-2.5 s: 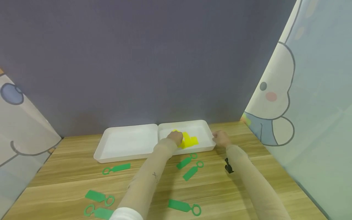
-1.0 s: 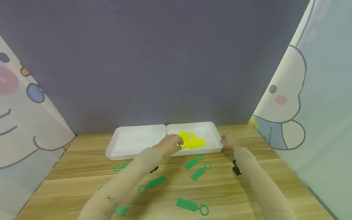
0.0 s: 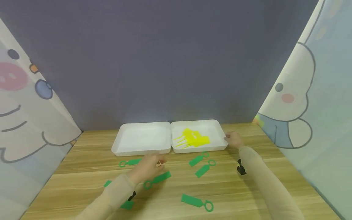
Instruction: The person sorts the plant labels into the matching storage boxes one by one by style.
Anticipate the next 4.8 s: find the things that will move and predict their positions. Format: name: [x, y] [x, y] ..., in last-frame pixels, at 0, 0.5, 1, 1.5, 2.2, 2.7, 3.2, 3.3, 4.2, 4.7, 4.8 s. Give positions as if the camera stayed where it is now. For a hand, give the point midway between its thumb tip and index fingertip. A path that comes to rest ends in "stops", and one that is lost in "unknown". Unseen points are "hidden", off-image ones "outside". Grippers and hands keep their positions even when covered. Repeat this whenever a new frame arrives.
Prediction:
left hand: [163, 167] [143, 162] [119, 129] [113, 132] [111, 141] stops
right hand: [227, 139] [229, 137] [219, 146] [208, 157] [206, 165] [207, 166] [208, 167] [208, 168] [203, 175] stops

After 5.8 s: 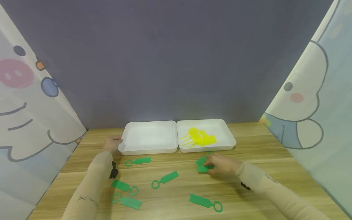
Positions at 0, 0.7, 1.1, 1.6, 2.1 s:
green plant label with ring: [204, 169] [187, 151] [175, 141] [162, 138] [157, 140]
right hand: [207, 173] [190, 156] [177, 145] [164, 141] [159, 143]

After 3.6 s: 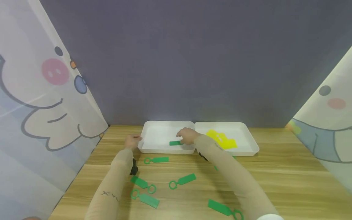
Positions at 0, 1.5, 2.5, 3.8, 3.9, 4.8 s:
green plant label with ring: [228, 162] [228, 162] [223, 167] [220, 167] [218, 165] [186, 143]
right hand: [178, 141] [222, 168] [223, 171] [221, 171] [219, 170] [190, 147]

